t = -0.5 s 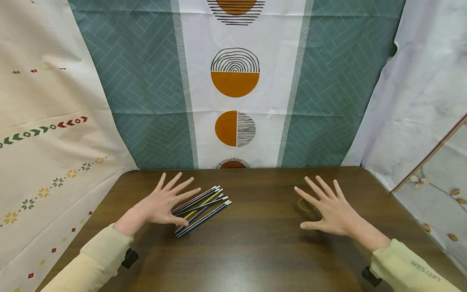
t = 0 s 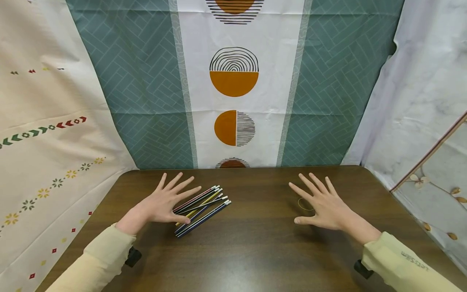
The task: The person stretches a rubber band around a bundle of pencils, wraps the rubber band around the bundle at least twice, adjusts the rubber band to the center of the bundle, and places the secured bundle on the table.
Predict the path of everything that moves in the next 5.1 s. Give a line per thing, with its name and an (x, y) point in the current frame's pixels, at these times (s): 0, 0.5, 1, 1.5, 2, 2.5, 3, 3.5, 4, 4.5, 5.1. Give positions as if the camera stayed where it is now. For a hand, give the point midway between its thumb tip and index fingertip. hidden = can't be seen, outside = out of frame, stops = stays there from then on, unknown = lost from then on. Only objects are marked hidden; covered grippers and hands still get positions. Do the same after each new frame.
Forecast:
right hand: (291, 203) (276, 197) (258, 190) (241, 187) (233, 187) (227, 189) (226, 196) (226, 198) (227, 201) unknown

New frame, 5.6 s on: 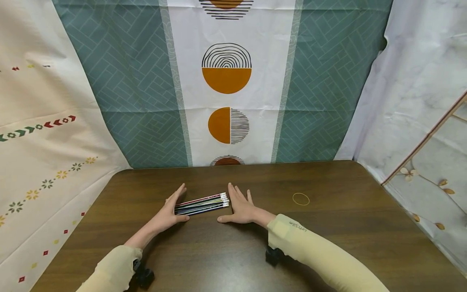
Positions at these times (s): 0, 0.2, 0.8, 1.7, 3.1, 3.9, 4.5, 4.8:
right hand: (221, 201) (218, 202) (214, 200) (214, 200) (212, 200) (210, 203) stops

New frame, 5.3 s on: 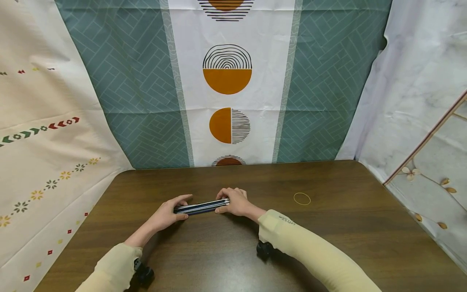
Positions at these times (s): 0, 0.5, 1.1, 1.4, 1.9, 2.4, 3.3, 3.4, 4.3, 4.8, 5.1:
bundle of pencils: (201, 207) (202, 206) (202, 206) (205, 207) (207, 206) (212, 207) (226, 203) (227, 204) (235, 205) (235, 201) (236, 201)
left hand: (188, 207) (189, 209) (191, 213) (191, 218) (198, 222) (207, 225) (229, 211) (231, 211) (243, 209) stops
right hand: (214, 207) (214, 209) (215, 207) (216, 209) (214, 201) (222, 195) (237, 186) (238, 187) (244, 183) (242, 179) (243, 180)

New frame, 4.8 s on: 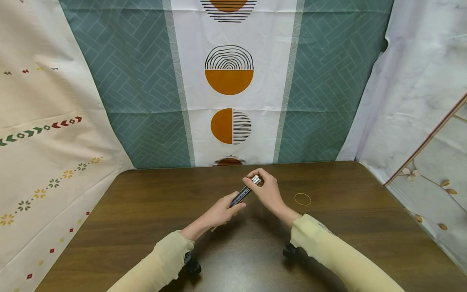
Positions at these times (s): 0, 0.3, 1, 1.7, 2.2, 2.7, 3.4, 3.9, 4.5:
right hand: (243, 179) (244, 180) (251, 183) (249, 182) (251, 183) (250, 186) (252, 190) stops

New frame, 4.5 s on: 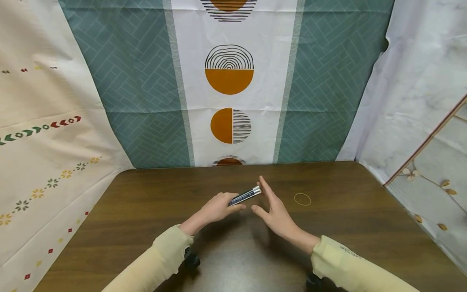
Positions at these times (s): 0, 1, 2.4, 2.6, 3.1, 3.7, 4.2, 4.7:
left hand: (241, 208) (244, 208) (248, 207) (249, 206) (249, 205) (242, 202) (240, 199) (238, 198)
right hand: (253, 192) (252, 194) (253, 195) (254, 195) (256, 192) (286, 188) (295, 201) (299, 206)

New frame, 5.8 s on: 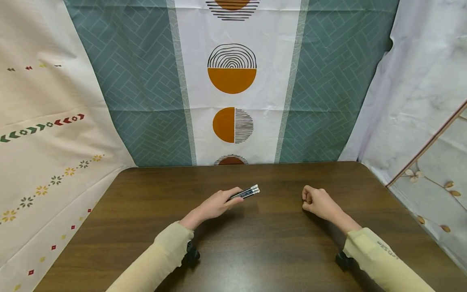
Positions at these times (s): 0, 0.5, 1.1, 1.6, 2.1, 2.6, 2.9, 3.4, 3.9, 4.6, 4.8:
yellow rubber band: (300, 199) (300, 197) (295, 197) (289, 198) (276, 195) (275, 193) (272, 194) (264, 194) (258, 198) (256, 190) (256, 187)
left hand: (242, 199) (244, 201) (245, 202) (247, 202) (247, 203) (247, 203) (248, 203) (250, 204) (250, 205) (251, 201) (251, 198)
right hand: (303, 202) (302, 198) (296, 198) (287, 201) (273, 195) (270, 192) (267, 193) (261, 195) (254, 198) (253, 192) (254, 191)

